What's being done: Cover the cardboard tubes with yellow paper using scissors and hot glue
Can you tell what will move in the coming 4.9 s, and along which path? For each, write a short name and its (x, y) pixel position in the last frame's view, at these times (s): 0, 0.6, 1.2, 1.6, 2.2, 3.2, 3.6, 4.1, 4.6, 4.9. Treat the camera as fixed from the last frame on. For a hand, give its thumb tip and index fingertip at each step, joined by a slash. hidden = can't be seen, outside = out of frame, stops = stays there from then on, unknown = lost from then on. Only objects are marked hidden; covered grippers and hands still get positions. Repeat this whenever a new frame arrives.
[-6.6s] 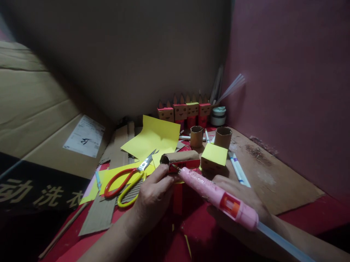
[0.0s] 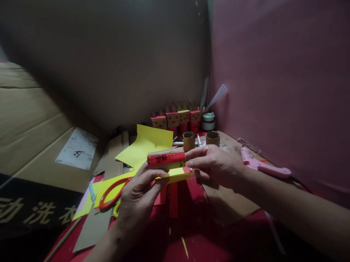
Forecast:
cardboard tube with red print: (166, 158) (175, 153) (170, 157) (169, 158) (170, 159) (171, 162) (172, 163) (169, 162) (160, 162) (160, 162)
yellow paper strip: (175, 175) (170, 170) (171, 175) (171, 176) (171, 177) (172, 181) (173, 180) (172, 177) (163, 180) (164, 178)
left hand: (166, 177)/(169, 179) (162, 169)/(161, 169) (165, 170)/(153, 162) (165, 170)/(156, 163) (166, 170)/(160, 165) (168, 170)/(163, 169) (168, 170)/(168, 168) (164, 170)/(167, 166) (162, 171)/(163, 161) (160, 169)/(162, 159)
right hand: (186, 167)/(179, 163) (186, 163)/(180, 159) (183, 170)/(174, 163) (186, 173)/(172, 161) (186, 173)/(172, 169) (181, 172)/(185, 184) (181, 171)/(180, 179) (178, 167)/(176, 170) (167, 174)/(165, 174) (169, 166)/(172, 174)

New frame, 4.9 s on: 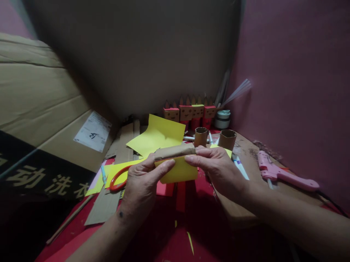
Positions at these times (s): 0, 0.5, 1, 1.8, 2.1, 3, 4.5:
cardboard tube with red print: (174, 152) (176, 142) (178, 147) (179, 149) (178, 150) (177, 151) (173, 157)
yellow paper strip: (177, 170) (179, 161) (181, 163) (180, 158) (179, 156) (177, 156) (173, 167)
left hand: (173, 160)/(176, 150) (169, 158)/(170, 156) (174, 158)/(173, 166) (177, 161)/(178, 152) (174, 160)/(175, 147) (174, 161)/(174, 151) (177, 161)/(174, 154)
right hand: (184, 157)/(186, 167) (187, 149)/(184, 150) (187, 153)/(181, 151) (187, 159)/(182, 151) (187, 164)/(182, 156) (190, 163)/(182, 154) (185, 170)/(175, 164)

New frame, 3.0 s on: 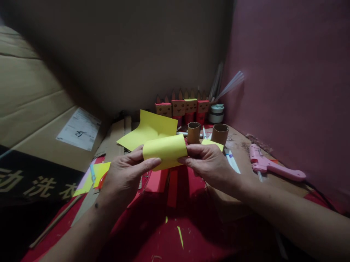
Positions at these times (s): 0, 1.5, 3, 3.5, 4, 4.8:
cardboard tube with red print: (165, 148) (161, 153) (167, 156) stops
yellow paper strip: (165, 152) (161, 164) (166, 167) (166, 167) (168, 161) (167, 162)
left hand: (161, 158)/(163, 148) (165, 157)/(163, 150) (170, 163)/(168, 155) (169, 161)/(168, 152) (170, 162)/(169, 157) (169, 159)/(169, 153)
right hand: (178, 159)/(170, 151) (174, 167)/(163, 161) (178, 160)/(179, 162) (177, 163)/(174, 163) (181, 158)/(187, 160) (178, 161)/(174, 165)

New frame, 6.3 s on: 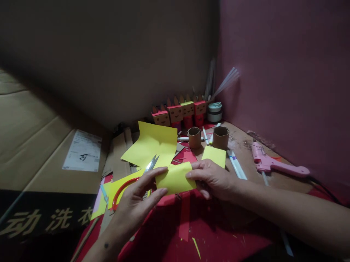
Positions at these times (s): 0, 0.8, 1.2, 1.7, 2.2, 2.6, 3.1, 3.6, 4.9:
cardboard tube with red print: (175, 175) (174, 182) (175, 183) (174, 184) (174, 183) (173, 185) (170, 185) (172, 190) (177, 190)
yellow paper strip: (176, 178) (175, 187) (176, 186) (174, 188) (174, 187) (173, 187) (170, 184) (171, 184) (175, 184)
left hand: (165, 192)/(166, 172) (164, 197)/(167, 176) (171, 198)/(171, 181) (173, 199)/(170, 178) (164, 188)/(165, 176) (165, 190)/(166, 178) (170, 189)/(166, 174) (169, 194)/(164, 174) (169, 184)/(169, 176)
right hand: (185, 176)/(185, 181) (185, 181)/(188, 185) (184, 183)/(186, 186) (184, 184)/(183, 188) (184, 184)/(183, 188) (186, 186)/(186, 188) (184, 184)/(176, 184) (184, 182)/(179, 165) (184, 176)/(179, 173)

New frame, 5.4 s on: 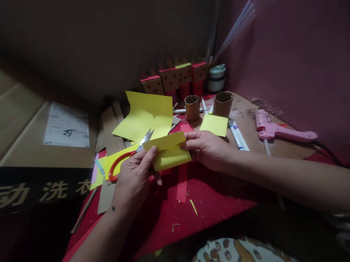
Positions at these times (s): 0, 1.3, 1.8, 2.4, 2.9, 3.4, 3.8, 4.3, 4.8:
yellow paper strip: (168, 151) (168, 148) (168, 149) (169, 149) (171, 150) (171, 150) (172, 150) (175, 149) (170, 152)
left hand: (159, 147)/(164, 161) (161, 145)/(163, 158) (162, 145)/(165, 158) (163, 146)/(165, 154) (165, 146)/(165, 151) (166, 147)/(165, 147) (166, 149)/(160, 148) (173, 153)/(164, 146) (166, 152)/(157, 143)
right hand: (180, 148)/(178, 143) (178, 132)/(182, 137) (177, 134)/(182, 139) (176, 143)/(186, 142) (179, 144)/(187, 142) (181, 145)/(188, 141) (182, 147)/(181, 133) (175, 154)/(177, 134) (179, 152)/(173, 134)

